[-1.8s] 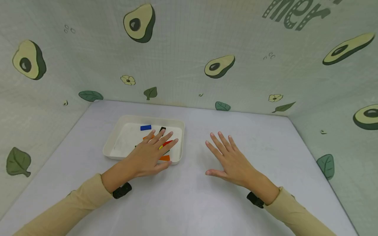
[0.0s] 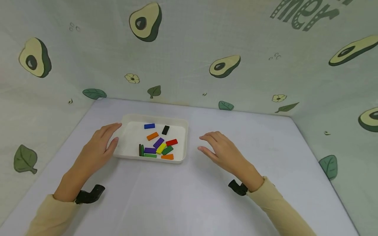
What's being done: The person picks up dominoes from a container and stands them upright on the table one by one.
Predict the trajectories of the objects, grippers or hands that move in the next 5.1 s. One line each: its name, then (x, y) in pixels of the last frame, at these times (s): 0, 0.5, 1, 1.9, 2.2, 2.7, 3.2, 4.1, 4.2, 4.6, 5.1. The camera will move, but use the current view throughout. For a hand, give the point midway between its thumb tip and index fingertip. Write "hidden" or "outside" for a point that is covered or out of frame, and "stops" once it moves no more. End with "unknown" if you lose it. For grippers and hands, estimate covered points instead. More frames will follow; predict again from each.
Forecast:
yellow domino: (161, 148) (161, 148) (161, 148) (161, 148) (160, 148) (159, 148) (159, 147) (168, 138) (171, 136) (185, 130) (201, 129)
left hand: (118, 133) (101, 137) (102, 139) (110, 142) stops
right hand: (201, 145) (182, 144) (168, 145) (162, 146) (162, 147) (161, 148) (158, 146) (170, 140) (173, 138) (188, 131) (205, 129)

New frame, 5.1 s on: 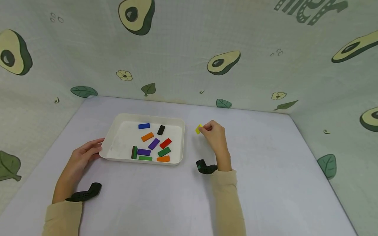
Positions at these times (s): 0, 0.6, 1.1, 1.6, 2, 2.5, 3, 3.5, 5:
right hand: (202, 130) (208, 134) (206, 135) (204, 130) (203, 131) (203, 132) (203, 131) (205, 130) (163, 155)

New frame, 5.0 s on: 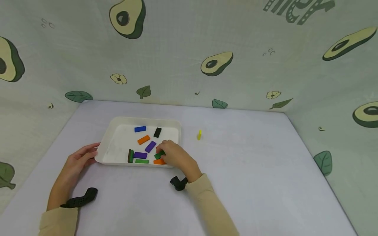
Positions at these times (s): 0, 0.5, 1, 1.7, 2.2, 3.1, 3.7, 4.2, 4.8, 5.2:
dark green domino: (159, 155) (159, 155) (158, 156) (158, 156) (157, 155) (158, 153) (163, 145) (177, 135) (204, 128) (214, 129)
right hand: (159, 157) (158, 157) (158, 157) (157, 157) (155, 158) (155, 156) (160, 148) (176, 137) (205, 127) (215, 127)

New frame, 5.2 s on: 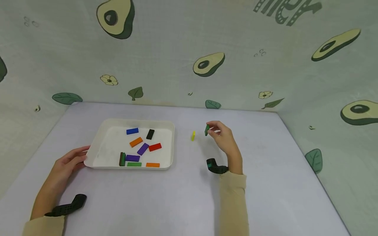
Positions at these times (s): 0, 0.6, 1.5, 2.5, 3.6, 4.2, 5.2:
dark green domino: (207, 130) (206, 135) (204, 137) stops
right hand: (209, 128) (208, 133) (206, 135) (206, 136) (210, 132) (199, 127) (152, 158)

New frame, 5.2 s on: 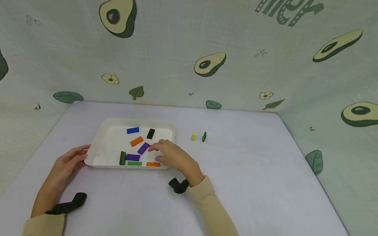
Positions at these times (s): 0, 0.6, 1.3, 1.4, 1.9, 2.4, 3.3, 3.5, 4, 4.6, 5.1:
orange domino: (153, 164) (153, 164) (152, 159) (152, 159) (152, 158) (152, 152) (181, 131) (193, 127) (215, 128) (217, 133) (215, 136)
right hand: (152, 157) (149, 165) (149, 160) (148, 161) (150, 159) (149, 153) (180, 134) (193, 129) (215, 127) (219, 133) (217, 136)

